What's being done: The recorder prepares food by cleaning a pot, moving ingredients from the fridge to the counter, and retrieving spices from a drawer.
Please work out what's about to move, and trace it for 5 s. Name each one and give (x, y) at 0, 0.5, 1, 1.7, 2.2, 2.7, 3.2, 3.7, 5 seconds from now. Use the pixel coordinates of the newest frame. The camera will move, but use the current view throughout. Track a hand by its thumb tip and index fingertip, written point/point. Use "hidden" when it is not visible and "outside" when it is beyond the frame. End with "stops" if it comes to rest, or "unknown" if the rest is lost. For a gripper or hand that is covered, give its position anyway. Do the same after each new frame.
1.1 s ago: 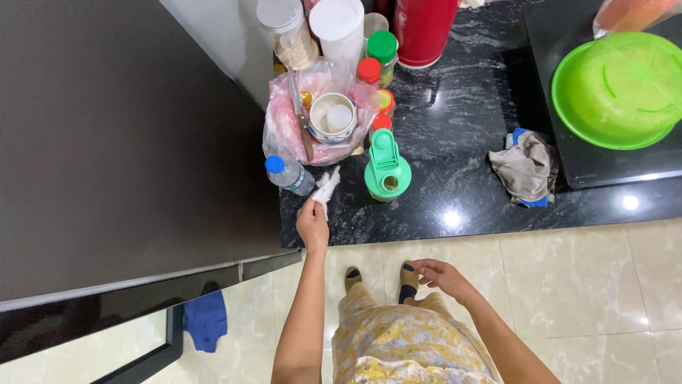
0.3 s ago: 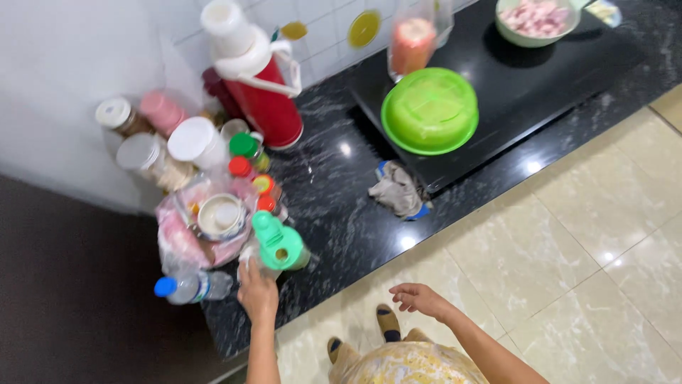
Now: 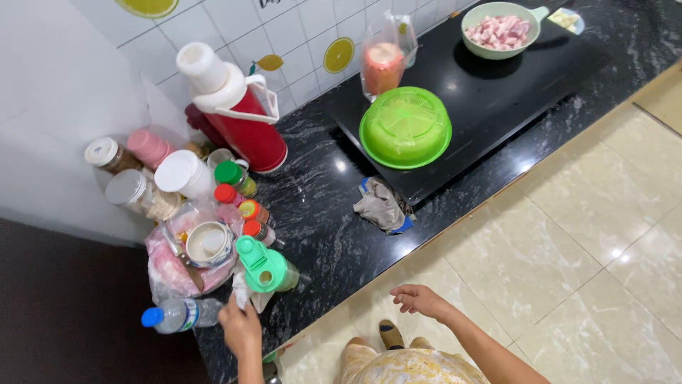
left hand: (248, 304)/(233, 294) (363, 329)/(369, 321) (515, 301)/(519, 291) outside outside outside outside outside outside
right hand: (399, 298)/(393, 295) (434, 305)/(423, 303) (575, 334)/(575, 320) outside outside outside outside outside outside

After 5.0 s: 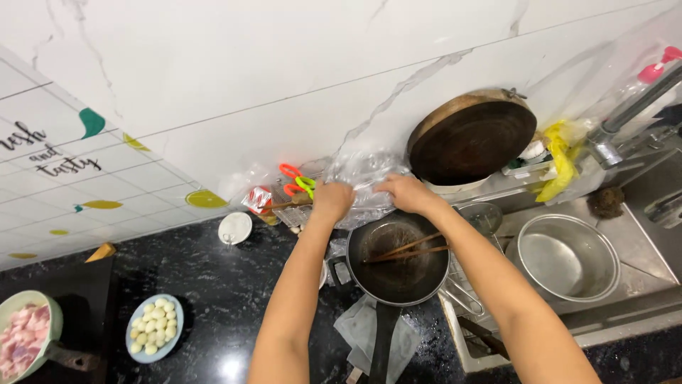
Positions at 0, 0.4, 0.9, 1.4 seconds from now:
left hand: (357, 191)/(348, 192) (374, 209)/(354, 197) (357, 202)/(355, 205) (362, 192)/(362, 189)
right hand: (391, 196)/(374, 189) (389, 198)/(391, 191) (379, 186)/(373, 161) (378, 198)/(383, 199)

